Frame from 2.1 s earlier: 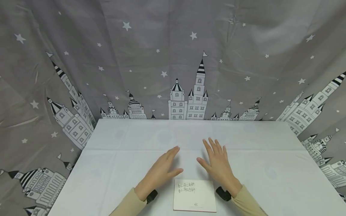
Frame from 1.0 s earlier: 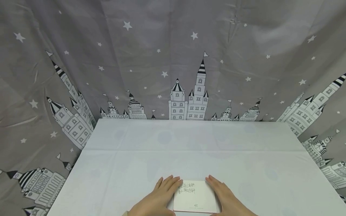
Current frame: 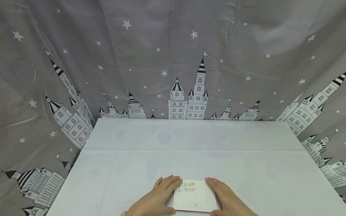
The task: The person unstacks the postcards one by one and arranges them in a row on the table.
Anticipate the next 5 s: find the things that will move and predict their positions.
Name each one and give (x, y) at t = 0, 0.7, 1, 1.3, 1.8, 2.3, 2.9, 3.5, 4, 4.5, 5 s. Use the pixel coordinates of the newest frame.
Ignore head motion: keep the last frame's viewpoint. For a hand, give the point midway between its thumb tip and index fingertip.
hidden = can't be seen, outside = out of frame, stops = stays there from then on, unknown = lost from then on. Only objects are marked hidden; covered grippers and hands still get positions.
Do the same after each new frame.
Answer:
white postcard with handwriting: (195, 196) (184, 180) (178, 173) (173, 168) (166, 157) (163, 153) (160, 150) (157, 148) (155, 146) (151, 141) (149, 139)
left hand: (172, 194) (161, 179) (155, 173) (151, 168) (145, 158) (143, 154) (139, 151) (137, 148) (135, 146) (133, 141) (131, 140)
right hand: (201, 194) (191, 180) (185, 174) (180, 168) (173, 158) (170, 154) (165, 150) unknown

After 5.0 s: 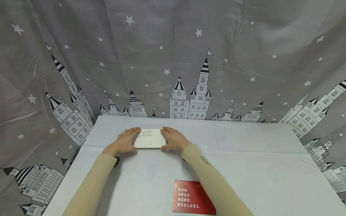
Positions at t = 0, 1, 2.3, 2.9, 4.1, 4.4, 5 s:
left hand: (132, 138) (132, 137) (134, 134) (148, 137) (161, 151) (163, 155) (165, 160)
right hand: (155, 139) (154, 138) (157, 137) (166, 139) (185, 148) (191, 151) (200, 157)

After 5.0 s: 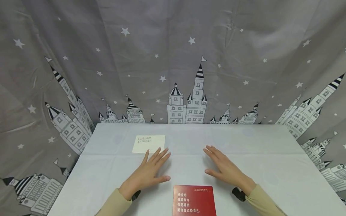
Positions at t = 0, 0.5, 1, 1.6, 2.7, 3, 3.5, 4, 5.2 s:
red postcard with four lines of small text: (194, 202) (194, 202) (194, 202) (194, 202) (194, 202) (194, 202) (194, 200) (194, 198) (193, 186)
left hand: (163, 165) (165, 172) (170, 186) (173, 197) (175, 202) (175, 202) (176, 202) (174, 198) (172, 184)
right hand: (198, 160) (202, 167) (201, 184) (200, 198) (197, 202) (197, 202) (198, 201) (198, 198) (199, 188)

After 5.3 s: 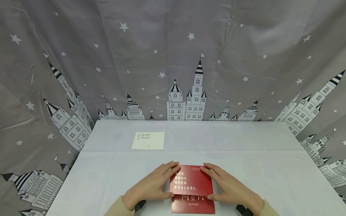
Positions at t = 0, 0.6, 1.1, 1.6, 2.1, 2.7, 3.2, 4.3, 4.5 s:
red postcard with four lines of small text: (191, 180) (190, 172) (188, 167) (187, 161) (186, 156) (185, 153) (184, 148) (182, 142) (182, 141)
left hand: (170, 179) (169, 172) (168, 167) (167, 162) (167, 157) (167, 153) (167, 148) unknown
right hand: (197, 182) (195, 173) (193, 167) (192, 162) (191, 157) (189, 153) (188, 149) (185, 142) (185, 142)

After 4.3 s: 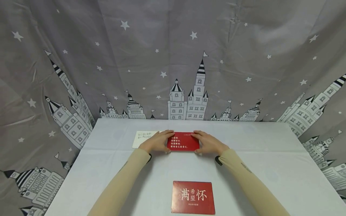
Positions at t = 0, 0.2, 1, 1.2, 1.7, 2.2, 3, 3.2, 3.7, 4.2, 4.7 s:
right hand: (186, 142) (186, 141) (184, 140) (184, 140) (185, 141) (185, 140) (188, 143) (190, 147) (195, 158) (198, 170) (197, 181)

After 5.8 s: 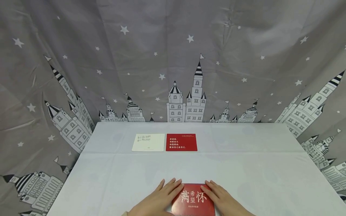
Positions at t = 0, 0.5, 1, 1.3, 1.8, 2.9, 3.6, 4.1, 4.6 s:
red postcard with large characters: (193, 200) (193, 200) (194, 198) (194, 194) (199, 181) (206, 166) (210, 158) (211, 156) (212, 153)
left hand: (176, 201) (177, 201) (177, 199) (175, 194) (180, 181) (188, 165) (192, 157) (194, 155) (194, 153)
right hand: (196, 203) (195, 201) (197, 200) (199, 194) (204, 182) (210, 167) (213, 159) (215, 157) (215, 154)

